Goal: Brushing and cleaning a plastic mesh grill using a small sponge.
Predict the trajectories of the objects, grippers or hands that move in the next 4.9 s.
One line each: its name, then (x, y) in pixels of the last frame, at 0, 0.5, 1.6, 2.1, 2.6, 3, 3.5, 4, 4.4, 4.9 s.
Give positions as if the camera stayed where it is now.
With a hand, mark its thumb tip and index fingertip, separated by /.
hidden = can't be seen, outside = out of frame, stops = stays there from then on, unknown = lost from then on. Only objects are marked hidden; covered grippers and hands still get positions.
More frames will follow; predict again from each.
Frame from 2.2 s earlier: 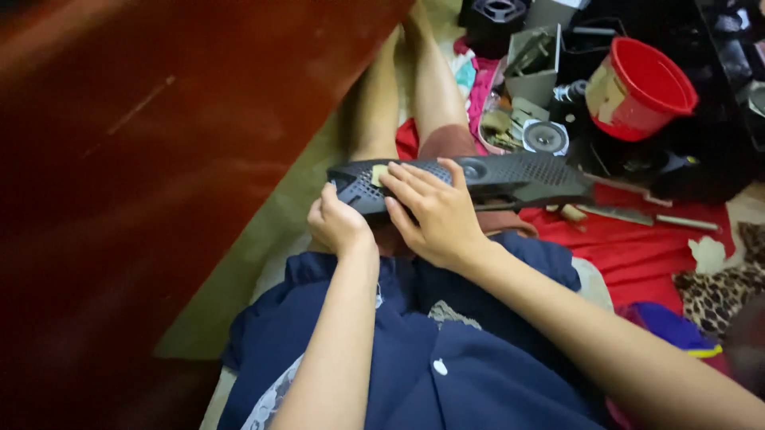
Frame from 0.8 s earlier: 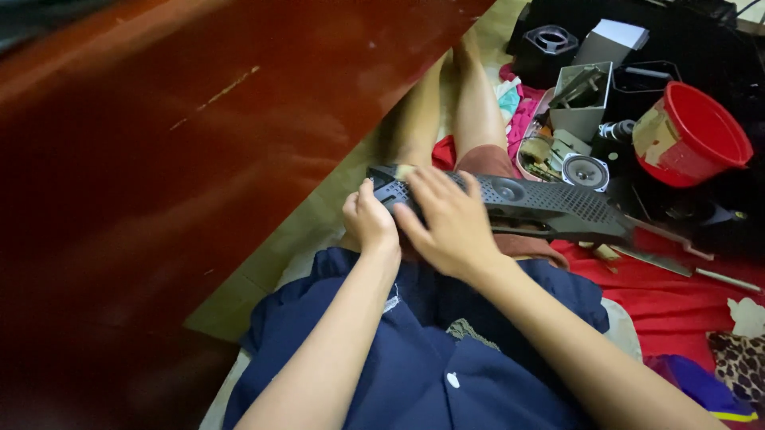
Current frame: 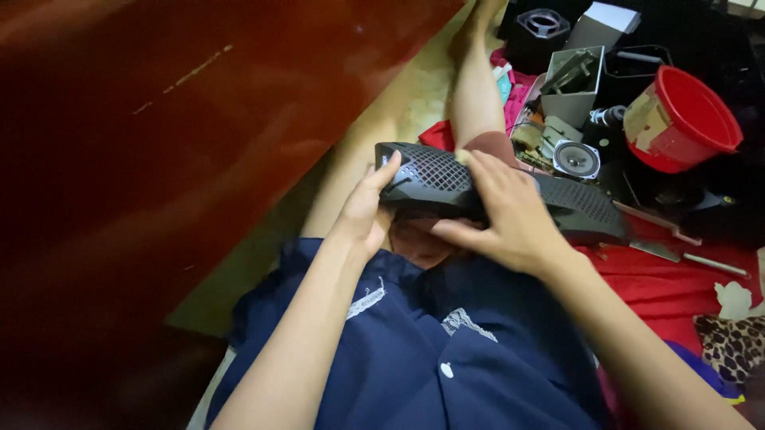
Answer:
black plastic mesh speaker grill: (500, 191) (578, 183) (695, 123) (735, 139) (721, 148) (695, 156) (566, 189) (438, 203) stops
left hand: (400, 152)/(406, 155) (400, 170)/(406, 169) (461, 209)/(458, 208) (441, 180)/(440, 169) (475, 225)/(457, 208) (484, 265)/(441, 268) (398, 183)/(431, 169) (364, 178)/(380, 173) (364, 191)/(384, 186) (367, 185)/(387, 186)
right hand: (435, 229)/(461, 154) (470, 237)/(482, 129) (558, 225)/(523, 98) (599, 230)/(567, 110) (583, 228)/(565, 110) (580, 235)/(552, 111) (515, 251)/(471, 137) (449, 257)/(408, 167) (393, 254)/(392, 194) (401, 239)/(391, 198)

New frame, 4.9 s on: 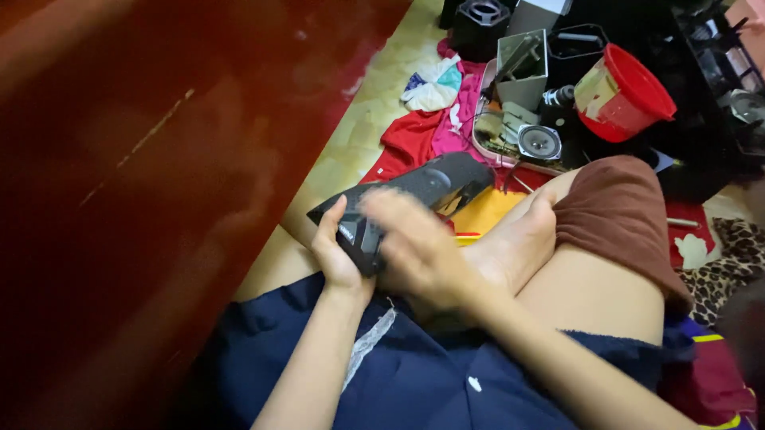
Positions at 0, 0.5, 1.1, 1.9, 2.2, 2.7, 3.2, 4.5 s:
small yellow sponge: hidden hidden hidden hidden hidden (379, 197) hidden (415, 188)
left hand: (336, 195)/(356, 191) (336, 190)/(354, 186) (333, 178)/(361, 178) (350, 194)/(350, 191) (344, 193)/(353, 192) stops
right hand: (385, 245)/(366, 205) (401, 209)/(392, 175) (401, 218)/(390, 181) (420, 185)/(402, 173) (401, 215)/(392, 195) (384, 249)/(371, 207) (397, 217)/(378, 189) (424, 191)/(411, 192)

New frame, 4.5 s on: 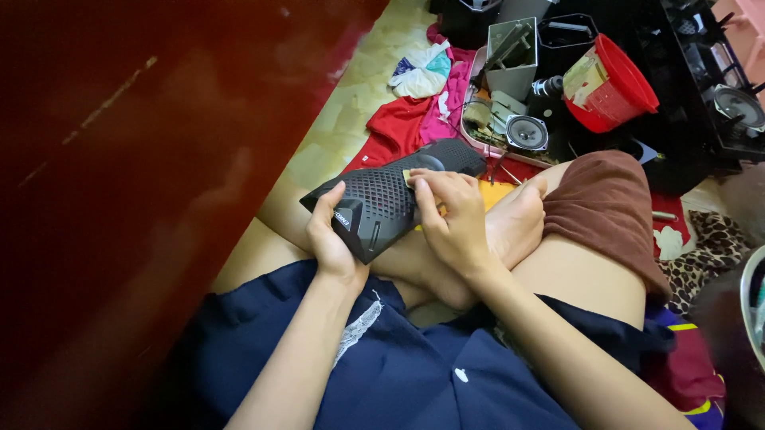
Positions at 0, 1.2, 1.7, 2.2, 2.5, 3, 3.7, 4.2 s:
small yellow sponge: (409, 177) (398, 181) (425, 161) (419, 168) (415, 170) (425, 170) (414, 181) (418, 177)
right hand: (419, 180)/(405, 181) (408, 197)/(394, 184) (421, 176)/(420, 165) (423, 185)/(416, 170) (427, 183)/(413, 173) (433, 186)/(424, 174) (418, 193)/(411, 187) (425, 189)/(419, 186)

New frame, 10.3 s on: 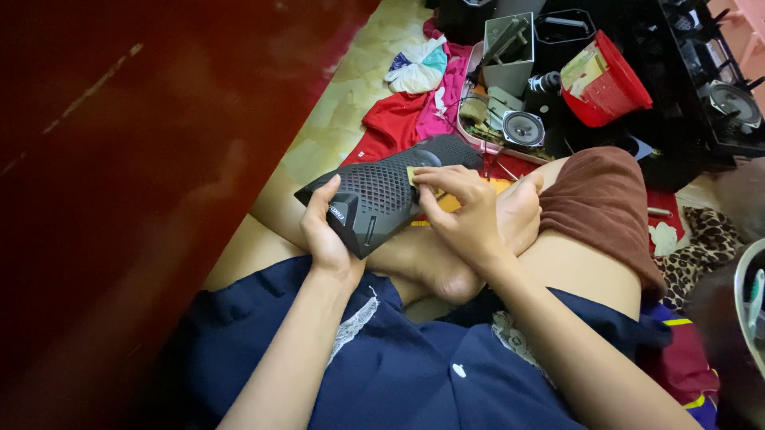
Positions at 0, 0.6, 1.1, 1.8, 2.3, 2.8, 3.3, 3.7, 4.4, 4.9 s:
right hand: (422, 186)/(410, 182) (417, 192)/(405, 187) (421, 186)/(412, 184) (417, 189)/(407, 184) (409, 193)/(402, 176) (414, 187)/(403, 173) (417, 184)/(406, 174) (419, 180)/(409, 174) (429, 177)/(420, 190) (422, 179)/(414, 175)

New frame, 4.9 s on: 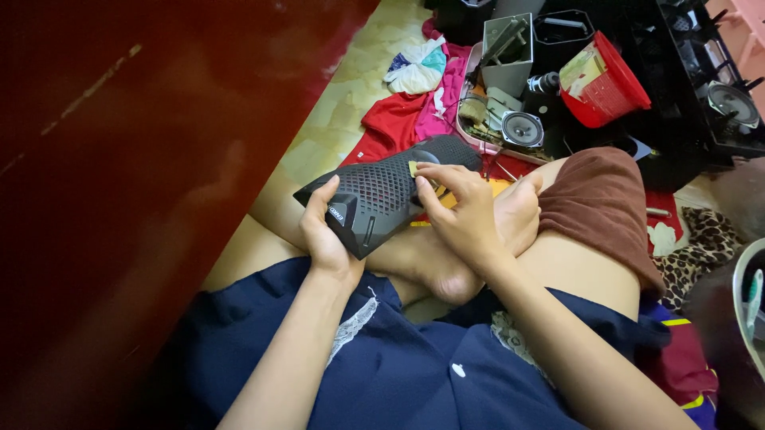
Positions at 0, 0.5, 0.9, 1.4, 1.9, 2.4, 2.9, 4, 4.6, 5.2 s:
small yellow sponge: (414, 168) (406, 172) (402, 177) (404, 162) (397, 165) (395, 170) (394, 169) (397, 165) stops
right hand: (421, 179)/(413, 175) (416, 183)/(405, 177) (416, 189)/(402, 182) (409, 184)/(403, 166) (406, 189)/(395, 169) (406, 192)/(394, 175) (403, 195)/(393, 176) (407, 189)/(395, 169) (403, 197)/(395, 173) (405, 189)/(394, 167)

